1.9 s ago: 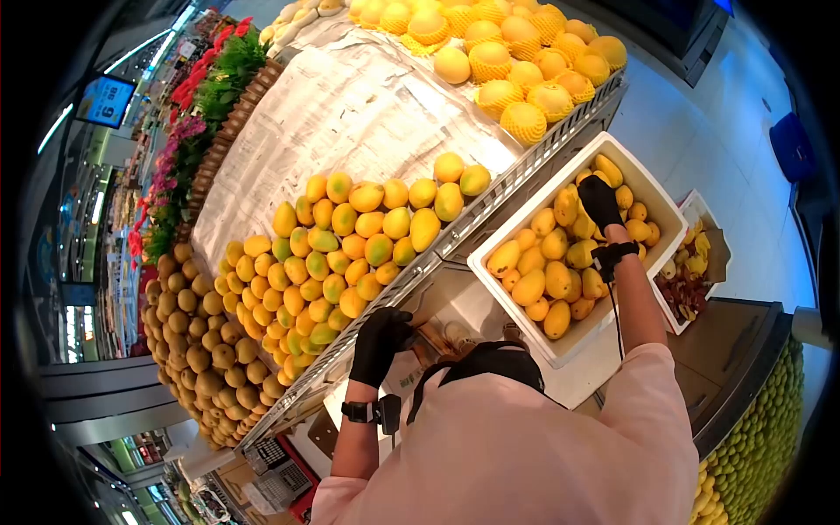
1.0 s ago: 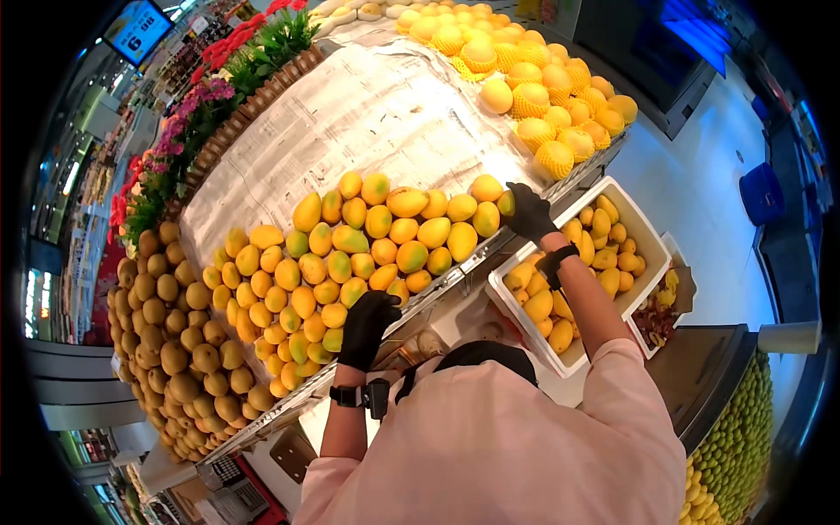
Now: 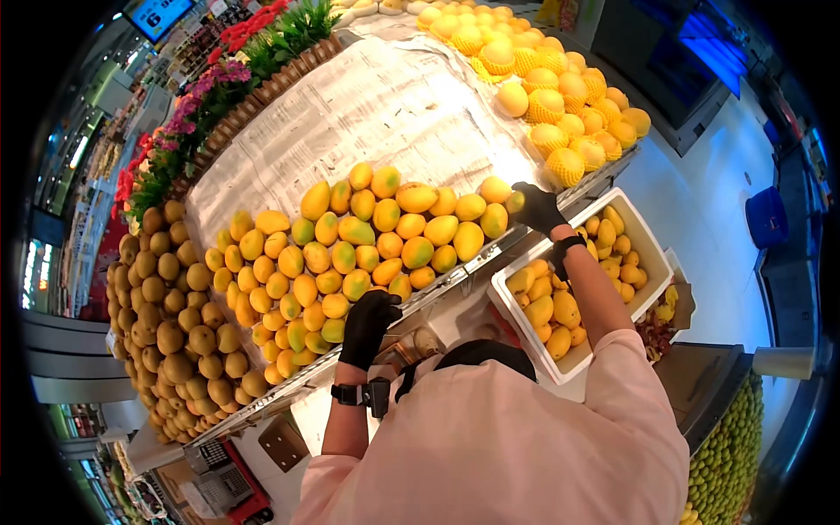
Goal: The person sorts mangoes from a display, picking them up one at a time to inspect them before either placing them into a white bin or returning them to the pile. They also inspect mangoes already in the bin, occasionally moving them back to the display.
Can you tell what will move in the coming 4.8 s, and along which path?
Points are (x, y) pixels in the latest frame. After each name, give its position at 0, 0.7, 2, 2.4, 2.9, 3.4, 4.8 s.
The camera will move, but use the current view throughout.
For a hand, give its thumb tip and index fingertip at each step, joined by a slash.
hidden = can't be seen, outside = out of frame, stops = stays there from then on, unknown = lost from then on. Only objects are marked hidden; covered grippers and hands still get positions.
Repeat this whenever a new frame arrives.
yellow mango with green tinge: (516, 201) (540, 171) (459, 224) (443, 217) (418, 237) (442, 237) (624, 293)
left hand: (385, 305)/(389, 299) (386, 297)/(394, 292) (449, 244)/(437, 224) (446, 241)/(443, 223) (459, 279)/(457, 258) (484, 274)/(481, 252) (502, 288)/(501, 262)
right hand: (510, 215)/(514, 189) (545, 174)/(541, 161) (474, 243)/(465, 218) (473, 248)/(472, 216) (504, 250)/(496, 237) (523, 253)/(515, 242) (644, 299)/(639, 287)

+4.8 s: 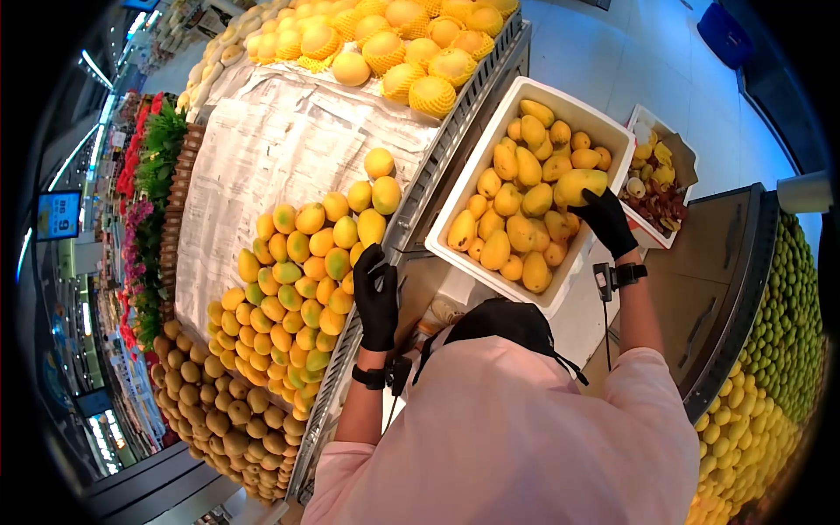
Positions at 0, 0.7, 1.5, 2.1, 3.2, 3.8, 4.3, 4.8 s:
yellow mango with dark spots: (379, 163) (379, 163) (379, 163) (377, 164) (367, 155) (331, 200) (293, 275) (272, 310)
left hand: (393, 270)/(376, 248) (381, 291)/(366, 275) (366, 304)/(357, 292) (352, 348)/(346, 340) (348, 343)/(340, 336) (329, 323)/(323, 315) (284, 343)/(278, 329) (278, 344)/(253, 333)
right hand: (588, 191)/(580, 178) (480, 214)/(493, 194) (488, 186)/(497, 183) (372, 163)/(379, 144) (365, 146)/(358, 151) (335, 238)/(310, 204) (292, 317)/(288, 294) (273, 330)/(267, 302)

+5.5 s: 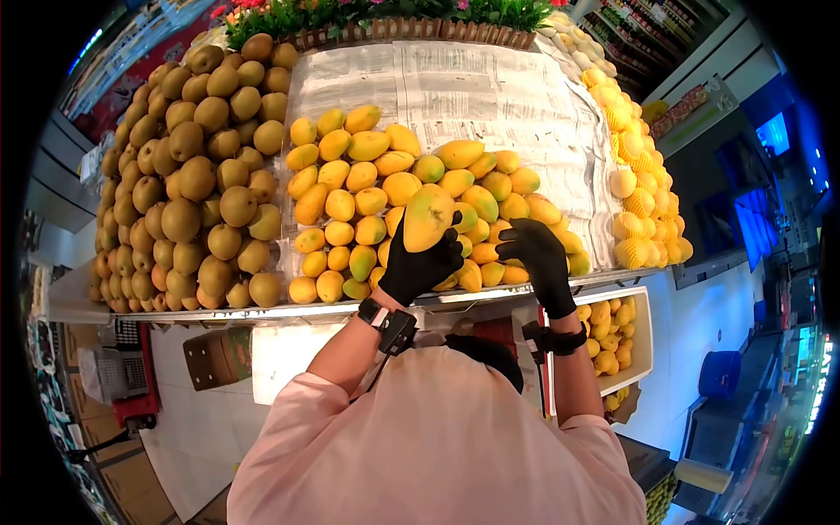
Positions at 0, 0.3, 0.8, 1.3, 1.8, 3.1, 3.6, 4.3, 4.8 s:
yellow mango with dark spots: (428, 217) (436, 222) (482, 256) (520, 291) (586, 320) (632, 367) (638, 353) stops
left hand: (449, 238)/(453, 224) (460, 257)/(462, 228) (469, 254)/(480, 253) (492, 273)/(502, 275) (493, 270)/(504, 273) (563, 279)/(566, 285) (554, 285)/(556, 286) (554, 287)/(555, 292) (548, 284)/(547, 295)
right hand: (520, 241)/(513, 226) (498, 255)/(494, 236) (498, 259)/(498, 246) (534, 282)/(522, 271) (596, 329)/(583, 315) (630, 367)/(628, 369) (642, 349)/(637, 353) stops

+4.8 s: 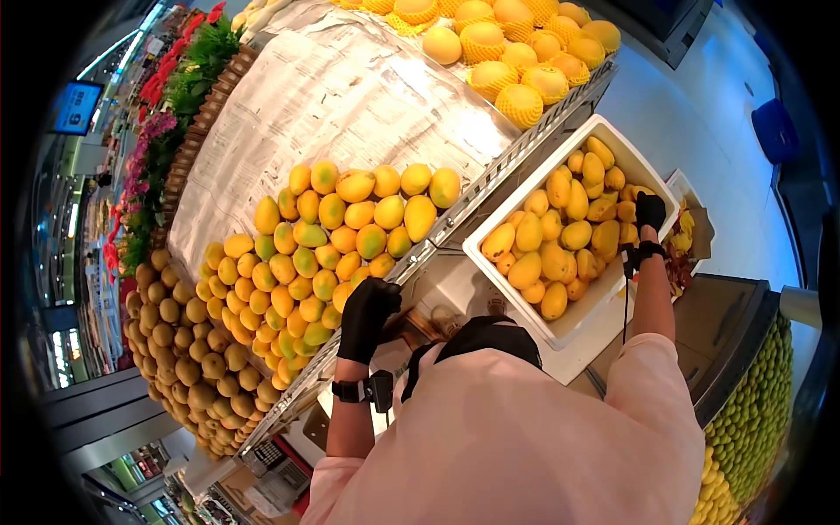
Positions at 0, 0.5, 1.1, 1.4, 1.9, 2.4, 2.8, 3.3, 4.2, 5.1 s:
left hand: (371, 281)/(384, 287) (329, 297)/(337, 295) (287, 323)/(296, 317) (275, 334)/(283, 327) (268, 348)/(273, 342) (278, 349)/(283, 344) (292, 332)/(297, 325) (283, 320)/(288, 308) (286, 309)/(292, 296) (290, 323)/(294, 311)
right hand: (639, 191)/(642, 204) (629, 238)/(627, 242) (612, 272)/(611, 268) (596, 271)/(597, 266) (514, 241)/(524, 221) (443, 237)/(455, 209) (429, 219)/(446, 185) (435, 205)/(447, 164) (442, 193)/(439, 161) (444, 194)/(448, 155)

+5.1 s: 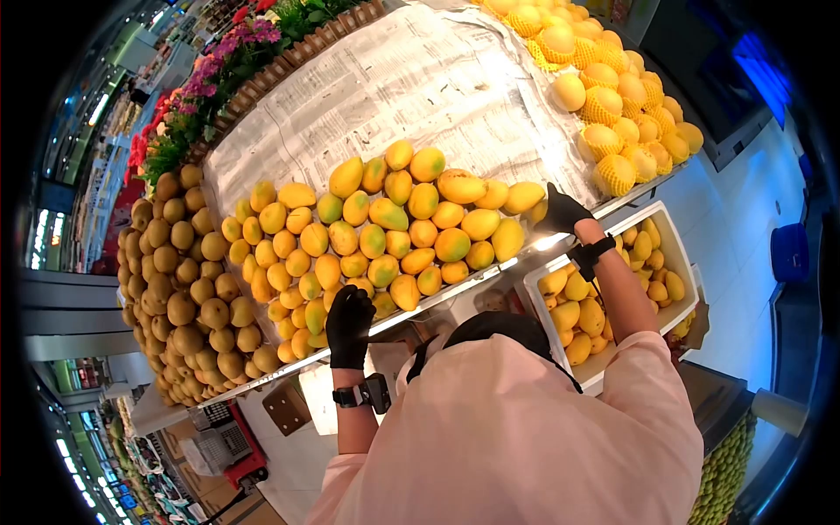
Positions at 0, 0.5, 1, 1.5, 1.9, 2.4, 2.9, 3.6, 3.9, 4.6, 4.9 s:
plump yellow mango: (538, 210) (554, 206) (527, 201) (461, 216) (425, 243) (354, 286) (355, 300) (462, 315) (537, 333) (658, 368) (647, 348)
left hand: (347, 300)/(356, 289) (350, 297)/(357, 286) (353, 290)/(361, 280) (340, 295)/(348, 285) (332, 299)/(346, 291) (341, 298)/(357, 287) (361, 327)/(334, 291) (371, 336)/(361, 321) (387, 329)/(384, 321) (460, 320)/(464, 306) (471, 321)/(475, 308)
right hand: (536, 227)/(546, 193) (552, 220)/(564, 201) (526, 211)/(518, 195) (444, 247)/(445, 212) (416, 269)/(420, 238) (363, 308)/(367, 258) (380, 305)/(374, 299) (455, 324)/(458, 302) (543, 341)/(534, 320) (659, 370)/(663, 360) (646, 345)/(648, 341)

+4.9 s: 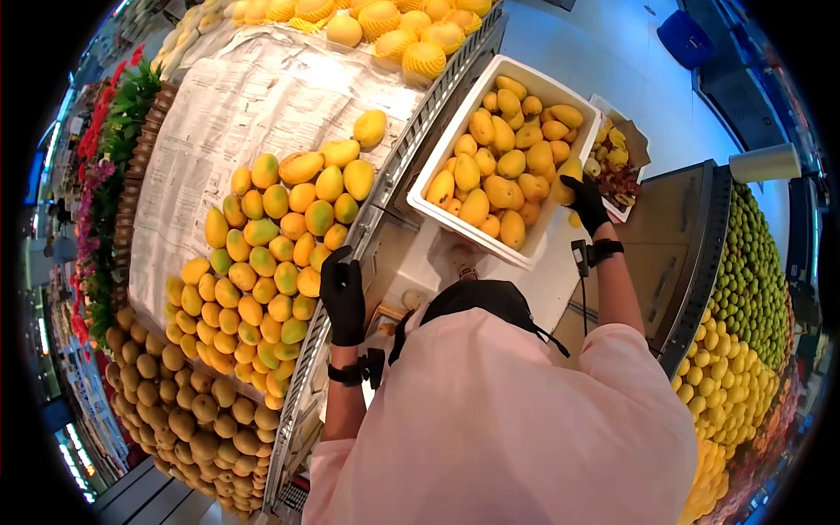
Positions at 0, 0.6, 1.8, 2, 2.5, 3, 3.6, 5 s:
plump yellow mango: (568, 181) (528, 186) hidden hidden hidden hidden hidden hidden
smooth yellow mango: (370, 127) (370, 127) (361, 135) (360, 137) (367, 109) (367, 110) (388, 164) (451, 164)
left hand: (356, 265)/(349, 251) (362, 267)/(356, 255) (350, 306)/(339, 302) (349, 319)/(336, 313) (344, 304)/(335, 299) (341, 264)/(334, 259) (376, 187)/(386, 187) (445, 203)/(408, 157)
right hand: (562, 178)/(566, 174) (519, 209)/(533, 188) (368, 132)/(357, 121) (365, 133)/(357, 125) (365, 116)/(361, 110) (389, 104)/(362, 100) (397, 181)/(387, 138) (459, 186)/(448, 153)

